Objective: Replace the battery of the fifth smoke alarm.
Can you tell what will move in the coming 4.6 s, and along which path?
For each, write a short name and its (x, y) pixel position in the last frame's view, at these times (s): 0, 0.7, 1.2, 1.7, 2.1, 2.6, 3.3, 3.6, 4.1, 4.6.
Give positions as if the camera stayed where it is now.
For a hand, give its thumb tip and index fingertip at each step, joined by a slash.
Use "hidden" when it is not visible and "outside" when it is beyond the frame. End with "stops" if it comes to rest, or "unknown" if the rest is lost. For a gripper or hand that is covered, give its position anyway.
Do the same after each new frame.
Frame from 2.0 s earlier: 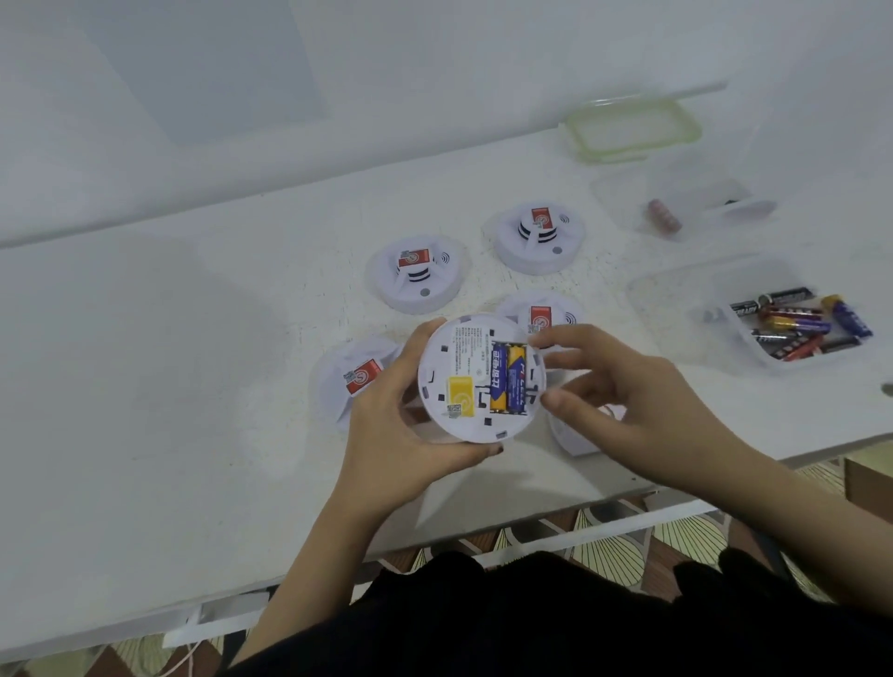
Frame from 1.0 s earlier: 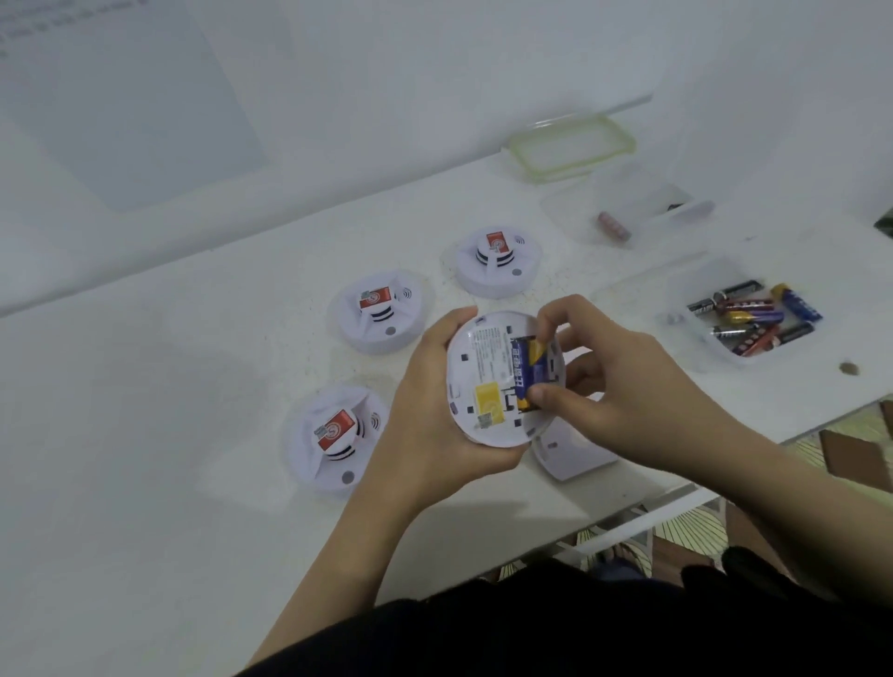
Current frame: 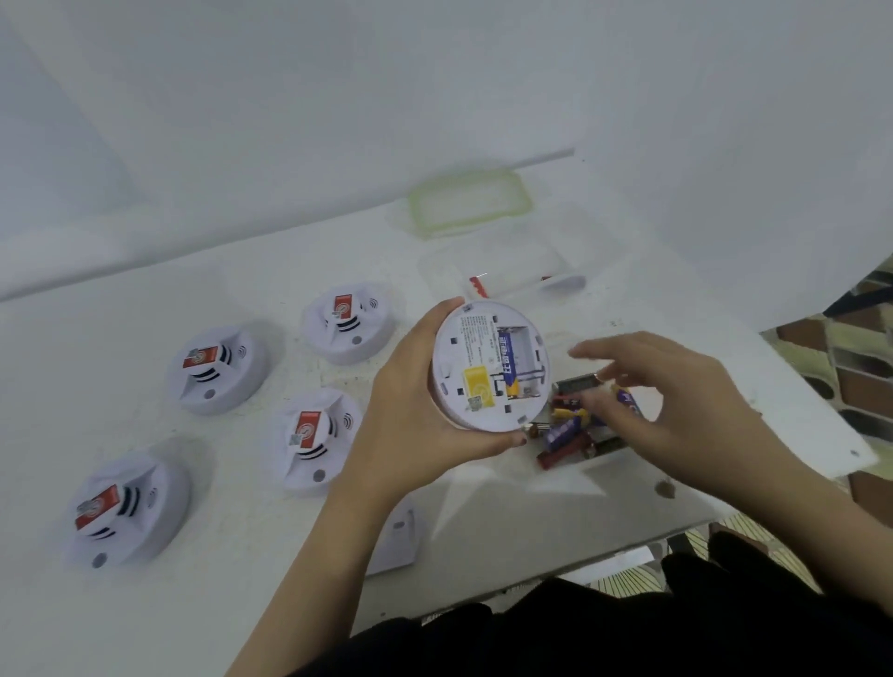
white round smoke alarm: (490, 366) (525, 367) (522, 362) (472, 314) (473, 278) (460, 272) (472, 278) (476, 284) (472, 280) (484, 251)
blue and yellow battery: (508, 362) (541, 369) (543, 365) (608, 425) stops
red battery: hidden hidden hidden hidden (546, 275) (519, 194) (511, 259) (513, 271) (507, 268) (518, 236)
left hand: (528, 434)/(473, 306) (573, 423)/(515, 297) (555, 417)/(506, 307) (504, 371)/(444, 264) (508, 326)/(440, 234) (500, 319)/(429, 233) (506, 330)/(436, 242) (513, 335)/(441, 246) (513, 326)/(436, 242) (519, 305)/(441, 205)
right hand: (578, 392)/(563, 352) (579, 394)/(543, 342) (577, 383)/(539, 344) (594, 294)/(557, 297) (565, 256)/(555, 266) (517, 192)/(520, 173) (509, 251)/(484, 220) (521, 263)/(491, 224) (514, 254)/(484, 221) (518, 204)/(485, 180)

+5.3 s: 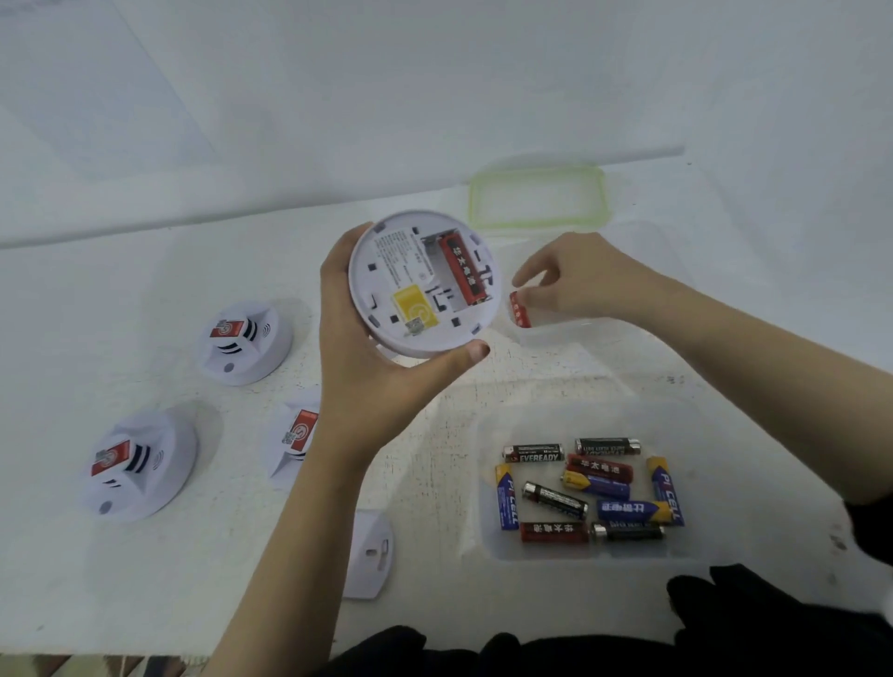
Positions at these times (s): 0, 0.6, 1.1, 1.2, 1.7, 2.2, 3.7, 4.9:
white round smoke alarm: (424, 282) (425, 304) (417, 336) (421, 352) (359, 439) (224, 522) (117, 586) (127, 578)
white alarm mounting plate: (366, 553) (366, 553) (366, 553) (366, 553) (366, 553) (366, 553) (149, 572) (159, 562)
red battery: (462, 267) (463, 288) (464, 307) (462, 320) (408, 410) (273, 494) hidden hidden
red battery: (519, 309) (515, 223) (445, 330) (447, 347) (384, 432) (250, 513) hidden hidden
left hand: (475, 337)/(382, 238) (475, 350)/(387, 248) (469, 391)/(386, 280) (472, 409)/(386, 289) (417, 504)/(316, 370) (280, 616)/(185, 439) outside/(118, 518) (131, 651)/(120, 520)
right hand: (513, 294)/(513, 286) (523, 212)/(524, 190) (468, 352)/(455, 349) (459, 364)/(442, 325) (398, 460)/(374, 330) (264, 520)/(251, 414) (108, 631)/(118, 526) (86, 626)/(144, 522)

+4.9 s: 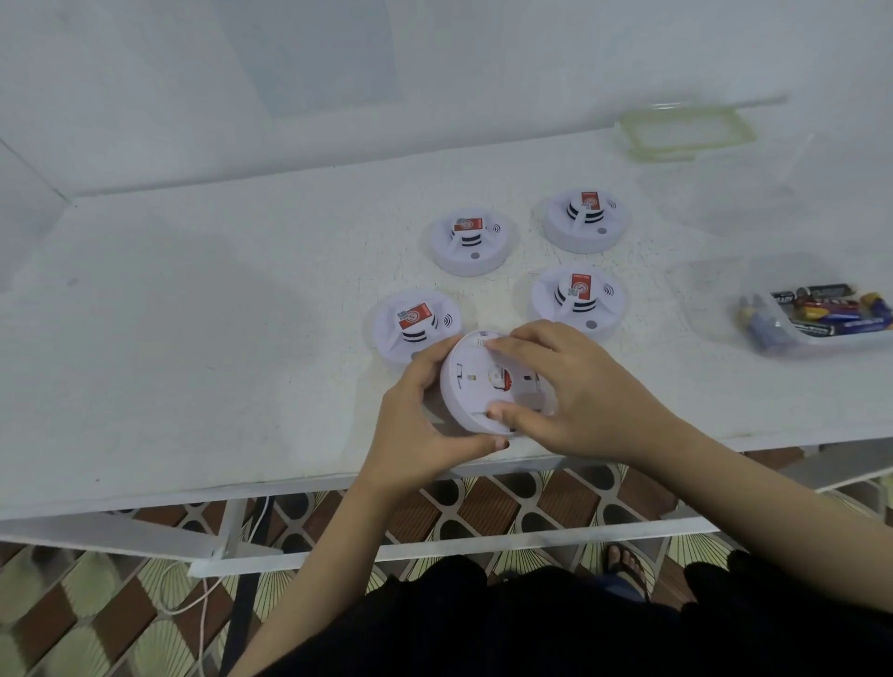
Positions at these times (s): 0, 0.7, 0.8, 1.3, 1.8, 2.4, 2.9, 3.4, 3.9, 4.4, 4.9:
white round smoke alarm: (494, 382) (493, 384) (492, 383) (495, 381) (504, 361) (508, 373) stops
white alarm mounting plate: (500, 380) (498, 381) (497, 380) (500, 378) (529, 359) hidden hidden hidden hidden hidden hidden
left hand: (504, 439)/(467, 345) (503, 435)/(469, 346) (502, 434)/(468, 345) (513, 430)/(476, 340) (528, 417)/(469, 310) (529, 425)/(483, 327) (525, 434)/(489, 329) (527, 432)/(486, 325) (526, 432)/(480, 326) (519, 436)/(480, 326) (515, 440)/(475, 328)
right hand: (490, 406)/(491, 345) (481, 403)/(497, 351) (479, 401)/(498, 353) (481, 399)/(490, 343) (515, 368)/(508, 297) (520, 423)/(512, 322) (518, 423)/(512, 323) (519, 424)/(514, 325) (520, 423)/(513, 324) (534, 405)/(515, 319) (542, 410)/(518, 320)

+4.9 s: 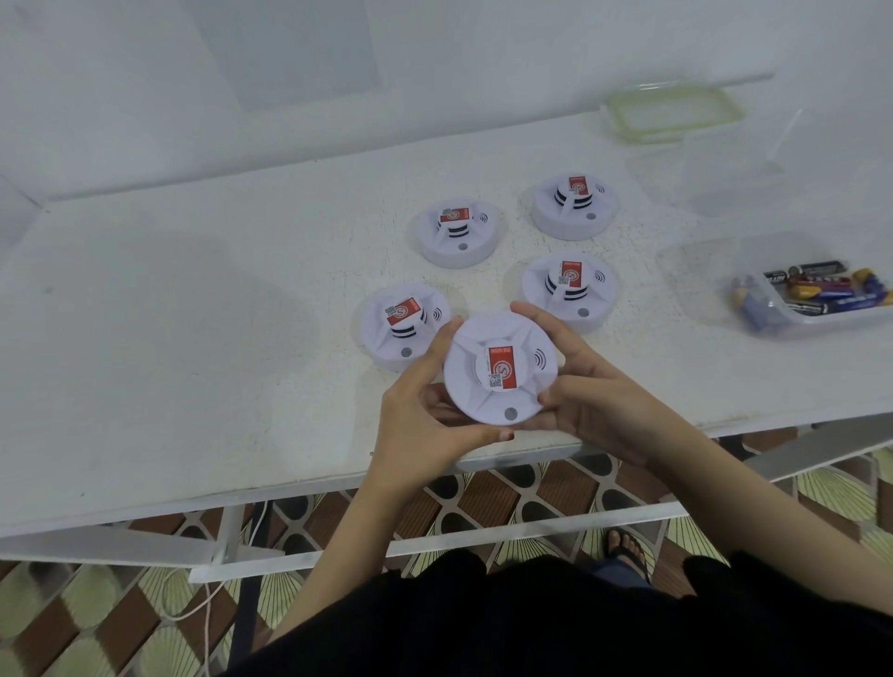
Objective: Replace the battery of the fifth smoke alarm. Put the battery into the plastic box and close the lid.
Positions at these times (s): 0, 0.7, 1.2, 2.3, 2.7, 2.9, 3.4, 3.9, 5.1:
white round smoke alarm: (501, 367) (502, 366) (502, 366) (502, 363) (499, 364) (487, 369) (355, 210) (339, 237) (393, 221)
left hand: (511, 433)/(465, 321) (510, 431)/(463, 321) (507, 430)/(462, 320) (506, 432)/(461, 317) (507, 434)/(460, 321) (503, 433)/(452, 320) (381, 263)/(335, 188) (355, 275)/(338, 242) (614, 142)/(624, 131)
right hand: (537, 401)/(509, 311) (539, 399)/(509, 310) (541, 396)/(511, 309) (541, 399)/(510, 310) (533, 422)/(504, 313) (524, 422)/(495, 316) (395, 253)/(374, 166) (362, 269)/(356, 215) (777, 119)/(753, 104)

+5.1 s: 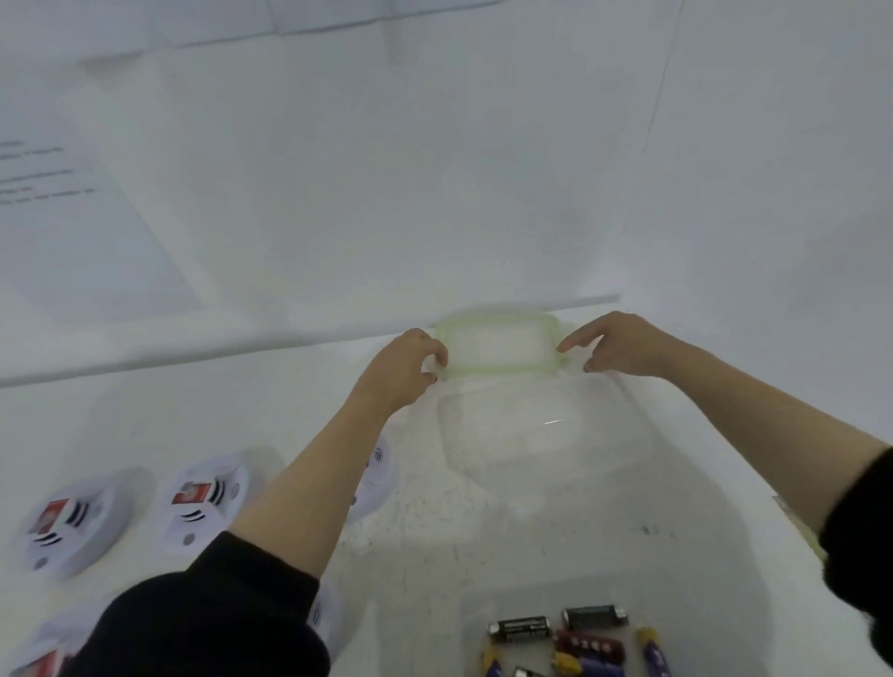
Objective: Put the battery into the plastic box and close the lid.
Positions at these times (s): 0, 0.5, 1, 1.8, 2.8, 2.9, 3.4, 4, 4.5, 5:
clear lid with green rim: (501, 342) (515, 293) (541, 359) (549, 428) (552, 430) (552, 430) (536, 424) (523, 422) (531, 429) (528, 423)
clear plastic box: (523, 426) (523, 426) (523, 426) (523, 426) (548, 445) (547, 445) (532, 438) stops
left hand: (429, 378)/(441, 366) (447, 294)/(452, 289) (456, 304)/(461, 321) (471, 434)/(464, 408) (555, 480)/(535, 398) (553, 478)/(535, 399) (463, 435)/(499, 405) (553, 502)/(518, 410) (452, 472)/(517, 407) (531, 483)/(503, 420)
right hand: (590, 370)/(561, 356) (581, 310)/(582, 285) (618, 318)/(618, 324) (610, 379)/(605, 378) (579, 484)/(561, 394) (579, 482)/(562, 396) (612, 474)/(566, 414) (559, 496)/(546, 428) (581, 465)/(546, 407) (561, 472)/(551, 408)

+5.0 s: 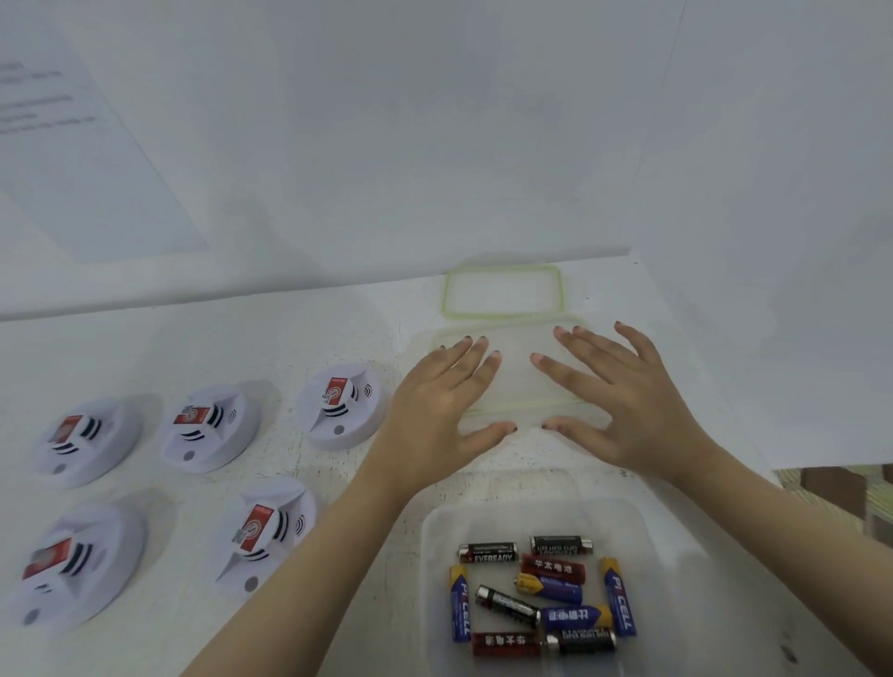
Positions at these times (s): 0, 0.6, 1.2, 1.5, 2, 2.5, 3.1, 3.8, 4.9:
clear lid with green rim: (502, 290) (502, 290) (502, 290) (502, 290) (502, 290) (502, 290) (505, 285) (535, 244) (536, 594)
left hand: (511, 421)/(491, 362) (504, 411)/(495, 361) (541, 446)/(508, 342) (529, 420)/(502, 357) (452, 345)/(449, 313) (457, 354)/(458, 333) (438, 281)/(447, 271) (433, 257)/(454, 247) (422, 580)/(407, 578)
right hand: (542, 412)/(538, 351) (548, 406)/(540, 360) (535, 427)/(528, 378) (555, 412)/(537, 379) (606, 367)/(560, 350) (571, 336)/(549, 336) (575, 278)/(562, 267) (601, 224)/(585, 239) (616, 540)/(621, 500)

